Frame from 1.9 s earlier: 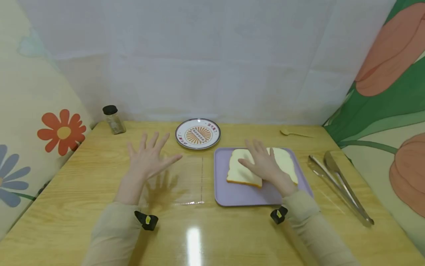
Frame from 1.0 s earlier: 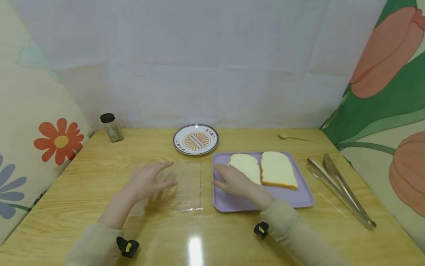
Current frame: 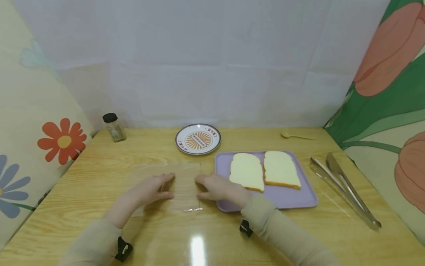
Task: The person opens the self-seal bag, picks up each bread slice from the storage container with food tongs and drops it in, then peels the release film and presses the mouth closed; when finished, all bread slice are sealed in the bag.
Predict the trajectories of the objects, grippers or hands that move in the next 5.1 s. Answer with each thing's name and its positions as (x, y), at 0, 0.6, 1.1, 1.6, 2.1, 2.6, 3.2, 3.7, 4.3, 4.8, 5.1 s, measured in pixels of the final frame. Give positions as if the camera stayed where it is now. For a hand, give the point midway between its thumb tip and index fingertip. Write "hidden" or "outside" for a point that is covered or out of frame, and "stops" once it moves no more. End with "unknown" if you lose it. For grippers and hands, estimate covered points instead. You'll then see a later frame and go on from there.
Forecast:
left hand: (162, 184) (160, 188) (158, 192) (160, 190) (162, 187) (160, 188) (159, 182) (160, 181) (162, 179) (161, 180) (164, 184)
right hand: (183, 188) (182, 189) (182, 190) (182, 191) (183, 192) (184, 192) (179, 189) (178, 187) (178, 187) (177, 187) (174, 185)

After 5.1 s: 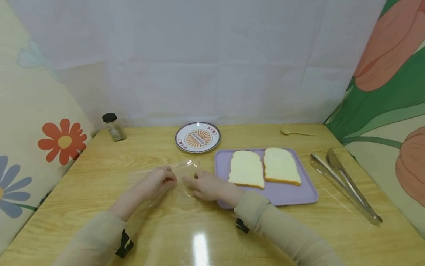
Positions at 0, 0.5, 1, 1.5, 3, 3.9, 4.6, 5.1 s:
left hand: (164, 183) (162, 179) (162, 179) (161, 174) (159, 173) (159, 178) (158, 178) (157, 173)

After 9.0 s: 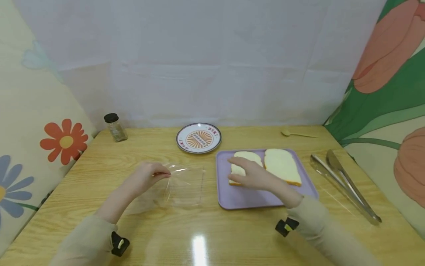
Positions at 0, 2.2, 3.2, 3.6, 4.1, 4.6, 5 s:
metal food tongs: (344, 184) (346, 174) (319, 210) (314, 216) (307, 211) (310, 203) (305, 194)
right hand: (215, 166) (337, 188) (308, 221) (303, 224) (297, 222) (296, 211) (291, 200)

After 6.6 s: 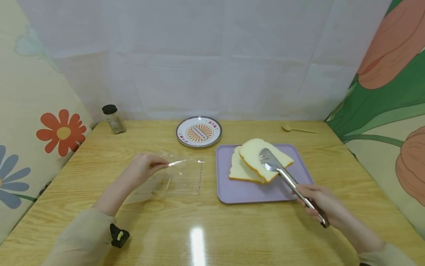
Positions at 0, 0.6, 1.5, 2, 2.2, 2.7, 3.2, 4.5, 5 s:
metal food tongs: (292, 184) (265, 184) (245, 185) (238, 185) (236, 184) (236, 183) (233, 182) (222, 183) (219, 184)
white bread slice: (265, 160) (233, 169) (210, 180) (204, 181) (201, 179) (202, 180) (198, 177) (187, 181) (185, 182)
left hand: (156, 164) (154, 164) (157, 166) (159, 168) (159, 169) (158, 165) (162, 167) stops
right hand: (278, 191) (257, 192) (236, 190) (229, 188) (228, 188) (228, 187) (227, 186) (215, 187) (211, 187)

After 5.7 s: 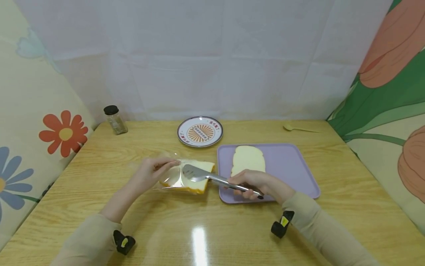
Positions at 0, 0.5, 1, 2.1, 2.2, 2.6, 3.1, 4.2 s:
clear plastic self-seal bag: (165, 174) (166, 174) (165, 180) (163, 177) (162, 177) (163, 178) (167, 176) (155, 175)
metal food tongs: (222, 181) (221, 180) (217, 185) (214, 181) (214, 182) (212, 182) (224, 180) (221, 179)
white bread slice: (187, 176) (188, 174) (183, 180) (181, 176) (180, 177) (180, 177) (188, 177) (177, 176)
left hand: (165, 164) (169, 169) (173, 171) (170, 169) stops
right hand: (214, 185) (213, 185) (208, 188) (204, 185) (204, 186) (203, 185) (218, 185) (213, 183)

